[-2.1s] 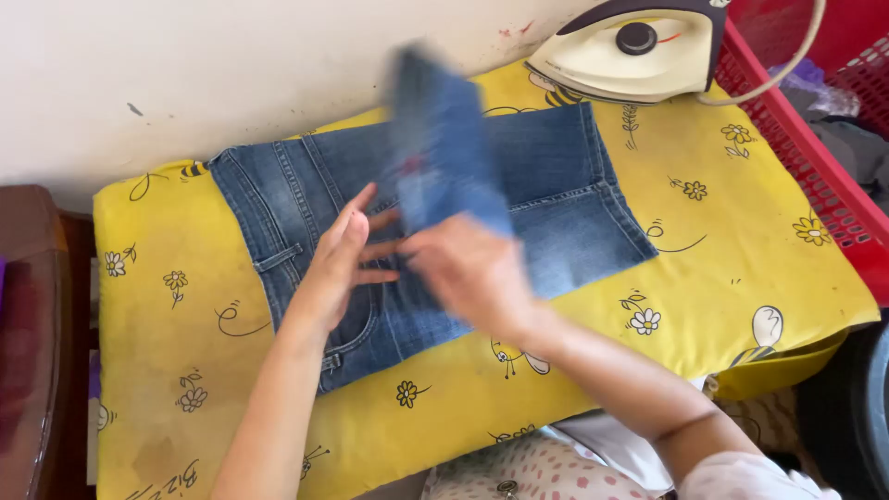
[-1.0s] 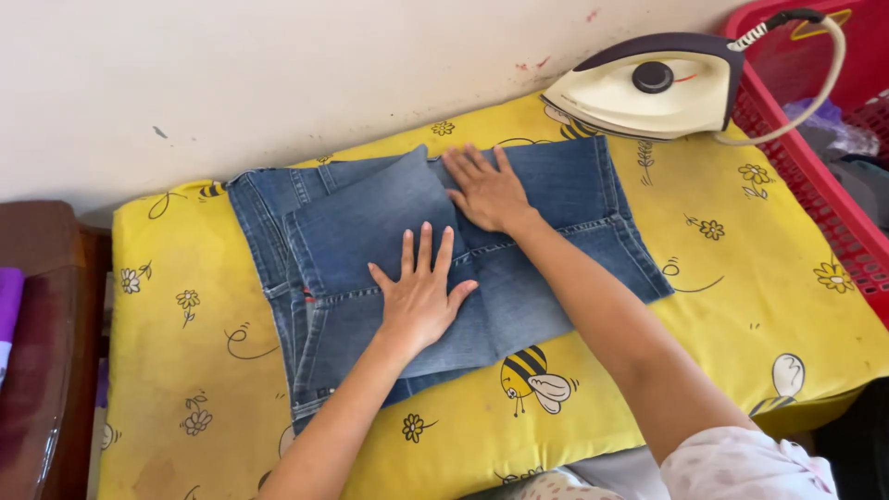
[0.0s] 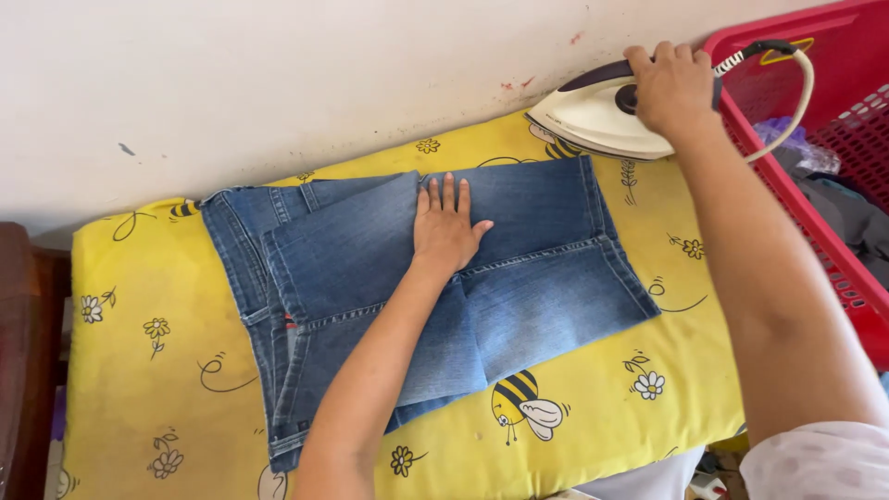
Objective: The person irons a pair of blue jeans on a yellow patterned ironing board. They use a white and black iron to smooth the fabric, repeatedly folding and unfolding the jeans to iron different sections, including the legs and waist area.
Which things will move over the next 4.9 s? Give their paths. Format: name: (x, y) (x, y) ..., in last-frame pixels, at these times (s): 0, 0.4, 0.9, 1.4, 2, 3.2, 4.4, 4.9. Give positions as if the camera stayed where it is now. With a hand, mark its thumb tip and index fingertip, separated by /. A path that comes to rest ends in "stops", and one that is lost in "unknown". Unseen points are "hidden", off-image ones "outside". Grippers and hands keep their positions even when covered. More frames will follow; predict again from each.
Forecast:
blue jeans: (417, 289) (403, 301) (389, 306) (398, 306) (431, 304) (405, 287) (422, 286) (425, 287)
white and black iron: (625, 111) (602, 276) (477, 222) (581, 176) (685, 148) stops
left hand: (491, 219)/(464, 181) (478, 203)/(469, 179) (452, 265)/(424, 232) (450, 282)/(434, 255) (302, 203)/(294, 189) (529, 136)/(517, 142) (458, 323)/(449, 318) (348, 424)/(297, 437)
right hand: (646, 86)/(632, 49) (602, 242)/(589, 187) (465, 191)/(445, 154) (582, 140)/(563, 99) (591, 182)/(603, 163) (633, 283)/(646, 291) (481, 372)/(465, 336) (461, 384)/(431, 362)

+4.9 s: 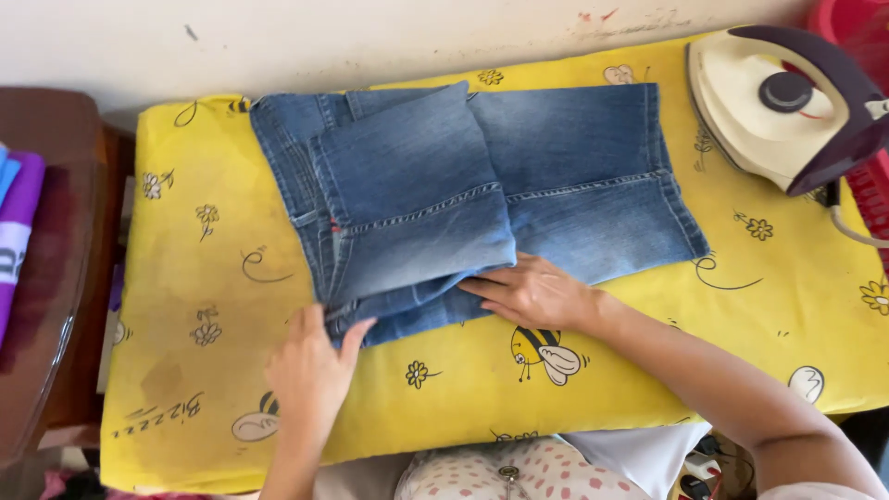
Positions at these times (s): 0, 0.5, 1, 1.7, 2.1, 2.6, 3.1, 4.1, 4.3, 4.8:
blue jeans: (465, 206) (470, 202) (470, 206) (458, 206) (456, 209) (454, 207) (449, 207) (443, 211) stops
white and black iron: (783, 106) (783, 106) (783, 106) (783, 106) (783, 106) (777, 100) (568, 193) (606, 142) (649, 234) (657, 163)
left hand: (371, 321)/(322, 324) (351, 306)/(293, 270) (295, 303)/(286, 272) (598, 334)/(590, 274) (601, 337)/(590, 275) (599, 338)/(593, 277) (594, 356)/(574, 289) (587, 358)/(573, 290) stops
right hand: (484, 306)/(459, 279) (454, 317)/(453, 293) (573, 231)/(603, 191) (509, 217)/(500, 172) (545, 127)/(570, 88) (789, 61)/(815, 8) (564, 156)/(549, 107) (617, 83)/(597, 51) (663, 183)/(643, 139) (681, 108)/(661, 69)

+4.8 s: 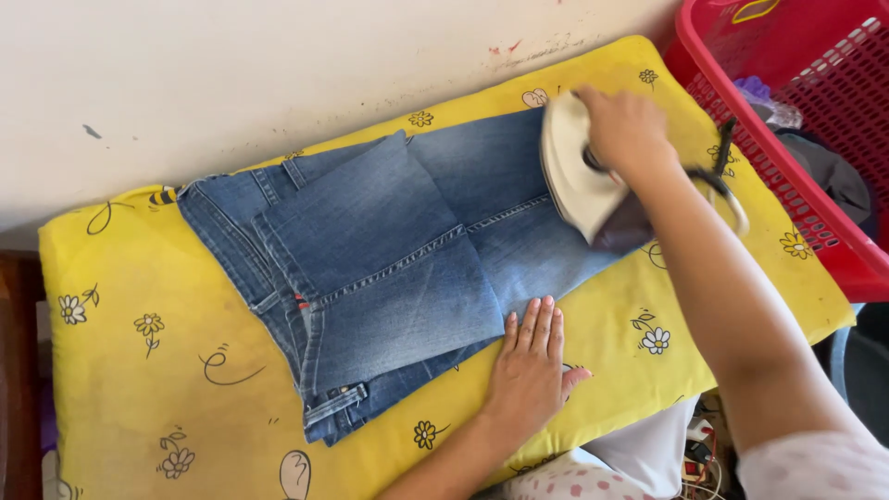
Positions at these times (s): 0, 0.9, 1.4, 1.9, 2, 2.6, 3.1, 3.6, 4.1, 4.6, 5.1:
blue jeans: (414, 261) (436, 263) (438, 261) (433, 262) (440, 264) (426, 268) (419, 275) (429, 271) (424, 270) (426, 268) (418, 261)
white and black iron: (597, 172) (641, 219) (545, 265) (506, 308) (486, 318) (459, 348) (418, 383) (543, 323) (586, 246) (599, 274) (475, 169)
left hand: (588, 371)/(558, 311) (505, 343)/(525, 313) (441, 266)/(447, 252) (288, 461)/(277, 453) (346, 453)/(319, 446) (332, 428)/(250, 413) (311, 460)/(224, 461) (489, 437)/(464, 384) (532, 407)/(494, 346) (532, 413)/(492, 356) (557, 394)/(514, 335)
right hand: (609, 124)/(581, 92) (623, 198)/(592, 168) (522, 289)/(525, 241) (493, 331)/(493, 283) (470, 337)/(480, 289) (449, 360)/(464, 312) (391, 408)/(407, 362) (515, 350)/(543, 304) (543, 246)/(578, 209) (563, 277)/(590, 239) (446, 121)/(441, 99)

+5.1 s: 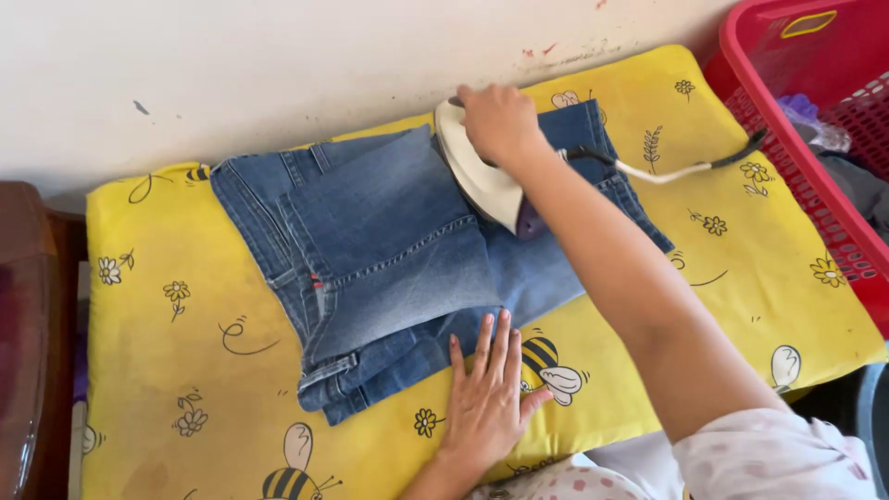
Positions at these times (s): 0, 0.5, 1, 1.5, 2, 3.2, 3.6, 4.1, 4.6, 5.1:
white and black iron: (493, 167) (575, 254) (596, 214) (595, 134) (652, 250) (486, 184) (599, 288) (590, 159) (637, 227) (643, 212)
left hand: (553, 394)/(516, 331) (548, 395)/(515, 332) (546, 391)/(516, 330) (548, 389)/(520, 329) (340, 410)/(362, 384) (316, 414)/(334, 406) (316, 416)/(334, 405) (321, 411)/(333, 401) (328, 407)/(333, 404) (320, 412)/(333, 405)
right hand: (469, 118)/(466, 96) (555, 208)/(549, 167) (590, 162)/(578, 133) (577, 82)/(601, 71) (628, 258)/(658, 221) (461, 135)/(459, 116) (578, 240)/(568, 202) (580, 99)/(569, 83) (623, 174)/(649, 165) (629, 217)/(667, 189)

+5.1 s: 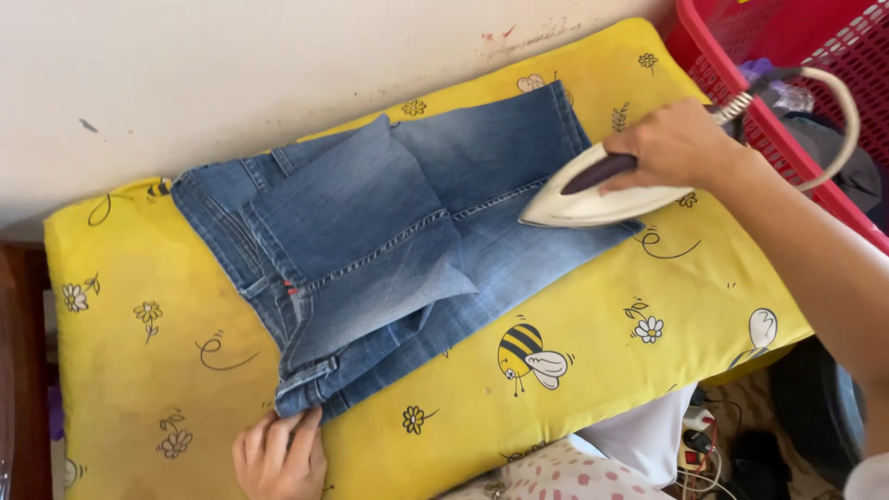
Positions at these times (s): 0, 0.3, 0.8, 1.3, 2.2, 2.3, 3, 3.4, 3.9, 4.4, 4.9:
blue jeans: (397, 243) (404, 247) (402, 244) (400, 243) (403, 253) (413, 260) (409, 257) (428, 298) (425, 296) (414, 271) (418, 267)
white and black iron: (614, 186) (471, 317) (643, 219) (543, 297) (484, 171) (503, 168) (673, 87) stops
left hand: (305, 417)/(318, 408) (302, 422)/(321, 412) (298, 420)/(322, 410) (293, 427)/(317, 412) (301, 422)/(314, 413) (312, 432)/(319, 422) (304, 425)/(310, 421) (264, 448)/(272, 429) (246, 213)/(212, 202) (223, 204)/(181, 203) (486, 325)/(473, 265)
right hand: (600, 192)/(635, 161) (448, 333)/(471, 294) (618, 223)/(642, 185) (499, 292)/(527, 266) (485, 126)/(449, 90) (500, 116)/(479, 84) (613, 174)/(642, 167) (651, 274)/(651, 246) (570, 136)/(583, 137) (554, 105)/(581, 105) (513, 236)/(513, 186)

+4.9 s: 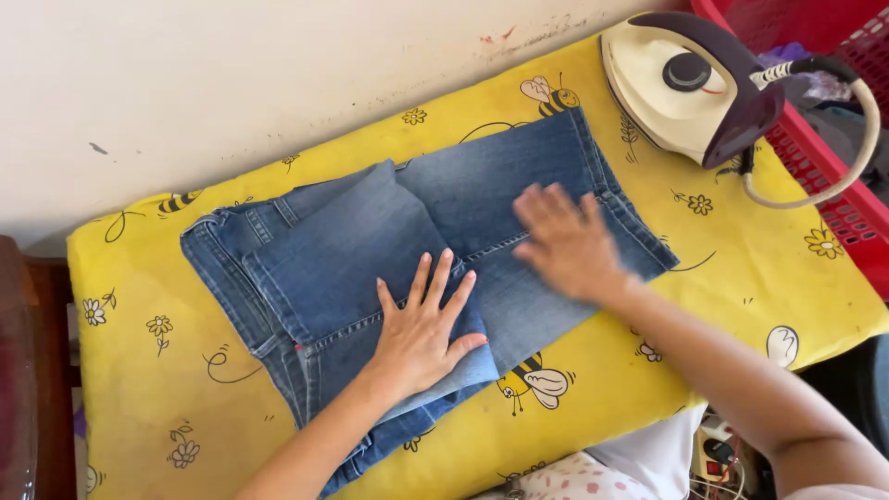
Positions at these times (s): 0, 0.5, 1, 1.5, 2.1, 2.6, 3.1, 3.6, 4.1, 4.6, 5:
blue jeans: (417, 278) (414, 280) (418, 285) (403, 297) (407, 293) (424, 286) (430, 279) (442, 281) stops
white and black iron: (686, 89) (686, 89) (646, 187) (469, 251) (407, 209) (447, 199) (383, 202) (308, 197) (311, 204) (382, 217) (429, 206)
left hand: (484, 338)/(472, 276) (483, 337)/(470, 271) (395, 215)/(404, 214) (383, 257)/(384, 271) (378, 285)/(380, 281) (290, 177)/(278, 167) (221, 210)/(206, 217) (214, 205)/(207, 220) (205, 211)/(184, 210) stops
right hand: (514, 246)/(514, 195) (586, 145)/(603, 96) (646, 141)/(640, 86) (448, 219)/(428, 190) (382, 192)/(354, 166) (425, 193)/(413, 162) (347, 195)/(359, 161) (253, 195)/(276, 162) (281, 206)/(291, 170) (357, 209)/(376, 175) (413, 202)/(426, 170)

